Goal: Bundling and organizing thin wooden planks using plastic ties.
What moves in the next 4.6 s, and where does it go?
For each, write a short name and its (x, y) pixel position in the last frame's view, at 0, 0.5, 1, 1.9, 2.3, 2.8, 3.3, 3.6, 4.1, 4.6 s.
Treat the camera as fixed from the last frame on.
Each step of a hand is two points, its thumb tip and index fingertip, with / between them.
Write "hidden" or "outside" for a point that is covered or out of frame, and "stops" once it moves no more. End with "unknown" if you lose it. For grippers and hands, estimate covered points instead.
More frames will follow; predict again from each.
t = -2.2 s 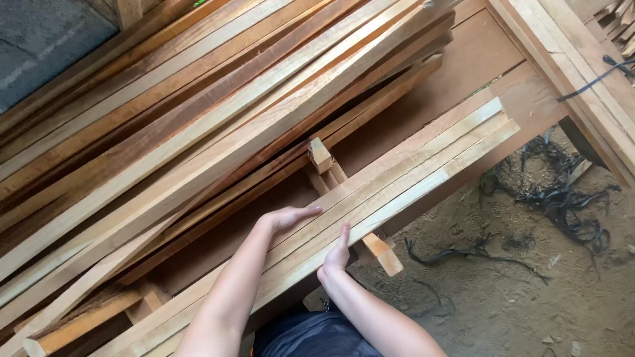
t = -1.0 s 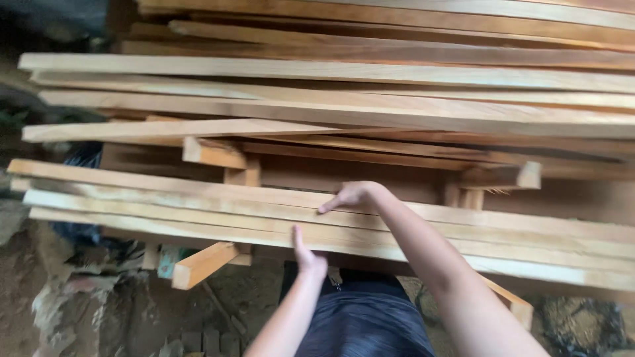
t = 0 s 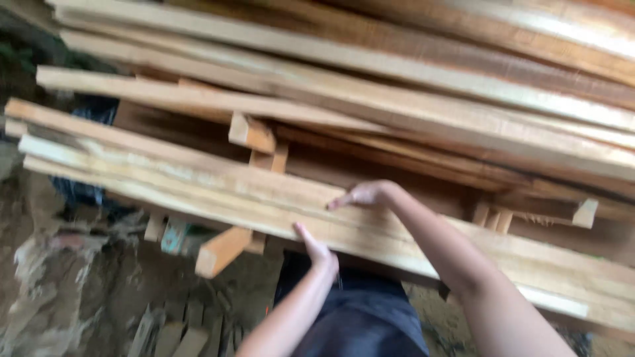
bundle of pale wooden planks: (362, 226) (371, 234) (378, 230) (354, 242) (353, 223) (354, 224) (356, 223) (363, 201) stops
left hand: (290, 218)/(306, 218) (391, 280)/(387, 249) (381, 262)/(410, 226) (295, 196)/(292, 170) (264, 211)/(235, 171) (270, 211)/(238, 167) (269, 220)/(234, 172) (259, 209)/(236, 169) (206, 201)/(198, 164) (132, 193)/(133, 194)
right hand: (330, 203)/(344, 198) (412, 277)/(405, 286) (474, 264)/(453, 255) (378, 237)/(384, 227) (322, 241)/(358, 209) (318, 245)/(361, 208) (320, 242)/(363, 203) (291, 218)/(308, 192) (253, 192)/(270, 168) (155, 191)/(180, 171)

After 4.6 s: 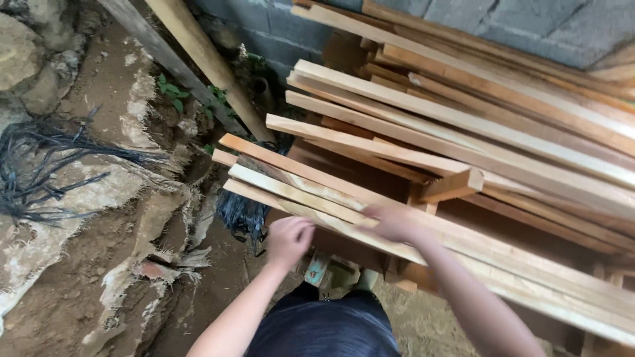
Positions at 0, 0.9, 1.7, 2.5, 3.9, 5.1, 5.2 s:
bundle of pale wooden planks: (481, 261) (481, 261) (481, 261) (481, 261) (472, 269) (506, 274) (506, 274)
black plastic tie: hidden hidden (289, 222) (390, 180) (393, 236) (396, 261) (392, 265)
left hand: (313, 225)/(314, 227) (267, 227)/(265, 221) (267, 224)/(264, 222) (285, 221)/(277, 219) (329, 231)/(340, 224) (356, 264)/(363, 257) (357, 269)/(363, 261)
right hand: (356, 227)/(361, 213) (263, 216)/(275, 221) (297, 238)/(290, 240) (386, 182)/(380, 169) (360, 191)/(361, 195) (428, 226)/(407, 211) (424, 226)/(413, 202)

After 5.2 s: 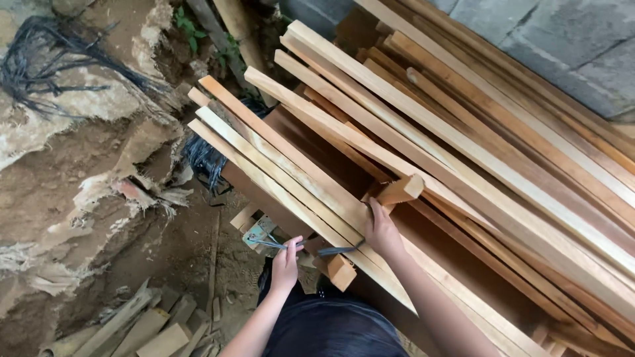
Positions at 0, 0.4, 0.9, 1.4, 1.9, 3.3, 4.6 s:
black plastic tie: (327, 250) (347, 234) (365, 217) (328, 193) (332, 191) (341, 187) (336, 183)
left hand: (292, 242)/(303, 239) (293, 239)/(301, 238) (285, 238)/(293, 239) (336, 196)/(321, 207) (361, 174)/(348, 183) (346, 191)/(345, 188) (341, 171)/(343, 178)
right hand: (370, 224)/(369, 199) (362, 190)/(356, 182) (356, 183)/(343, 179) (350, 180)/(347, 184) (344, 190)/(341, 191) (351, 176)/(346, 185) (349, 178)/(344, 184)

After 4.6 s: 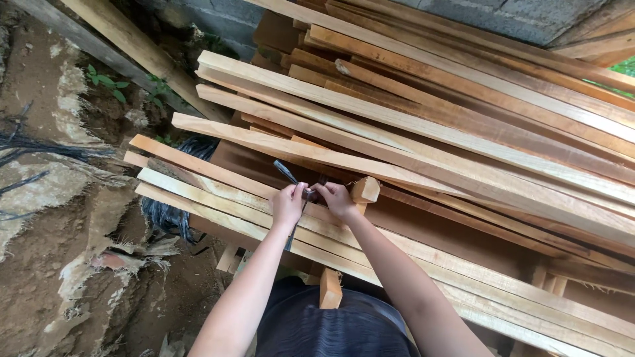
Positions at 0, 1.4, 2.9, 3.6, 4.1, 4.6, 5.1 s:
black plastic tie: (303, 196) (322, 179) (317, 184) (325, 195) (324, 196) (306, 190) (312, 183)
left hand: (301, 185)/(307, 190) (333, 179)/(337, 194) (318, 194)/(317, 203) (321, 194)/(317, 203) (320, 193)/(320, 200) (318, 192)/(312, 196) (320, 182)/(311, 193)

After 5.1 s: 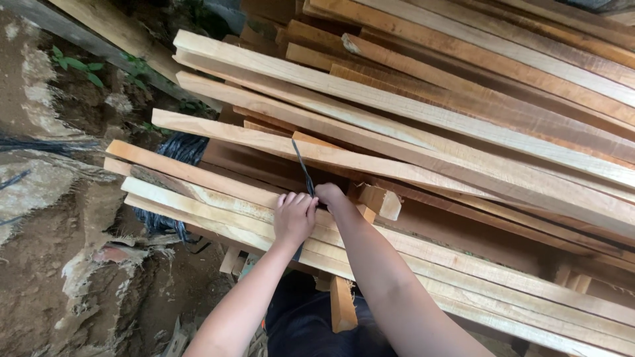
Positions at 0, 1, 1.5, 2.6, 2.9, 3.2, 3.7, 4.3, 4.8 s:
black plastic tie: (311, 192) (319, 203) (321, 205) (320, 207) (319, 205) (322, 202) (309, 216) stops
left hand: (319, 200)/(310, 211) (321, 213)/(316, 226) (321, 219)/(316, 232) (319, 220)/(313, 234) (319, 220)/(313, 236) (319, 217)/(315, 232) (309, 203)/(310, 213) (305, 209)/(309, 211) (310, 213)/(310, 212)
right hand: (315, 198)/(313, 200) (309, 188)/(310, 203) (320, 196)/(313, 200) (311, 203)/(314, 210) (312, 200)/(314, 204) (312, 196)/(316, 198) (311, 199)/(315, 199) (314, 202)/(319, 210) (312, 203)/(319, 213)

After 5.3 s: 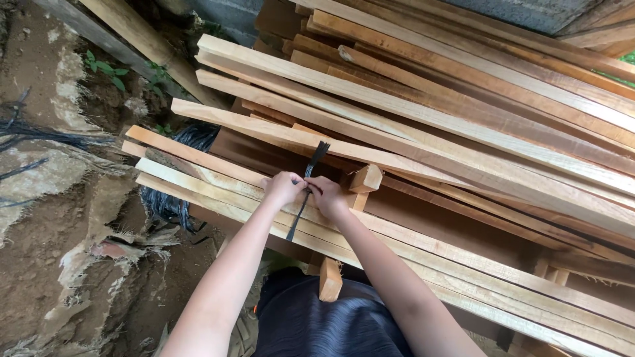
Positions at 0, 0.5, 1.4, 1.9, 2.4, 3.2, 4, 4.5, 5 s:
bundle of pale wooden planks: (430, 268) (430, 268) (430, 268) (430, 268) (430, 268) (430, 268) (430, 268) (430, 255) (431, 255)
left hand: (305, 185)/(305, 185) (305, 188)/(303, 187) (312, 188)/(312, 181) (306, 169)/(302, 174) (304, 160)/(301, 161) (313, 183)/(306, 183) (313, 185)/(310, 185) (264, 207)/(248, 227) (274, 202)/(278, 210)
right hand: (309, 185)/(304, 179) (314, 191)/(311, 193) (316, 188)/(315, 181) (308, 186)/(315, 192) (310, 202)/(320, 207) (318, 162)/(311, 169) (320, 157)/(314, 163) (296, 184)/(309, 186) (285, 200)/(301, 196)

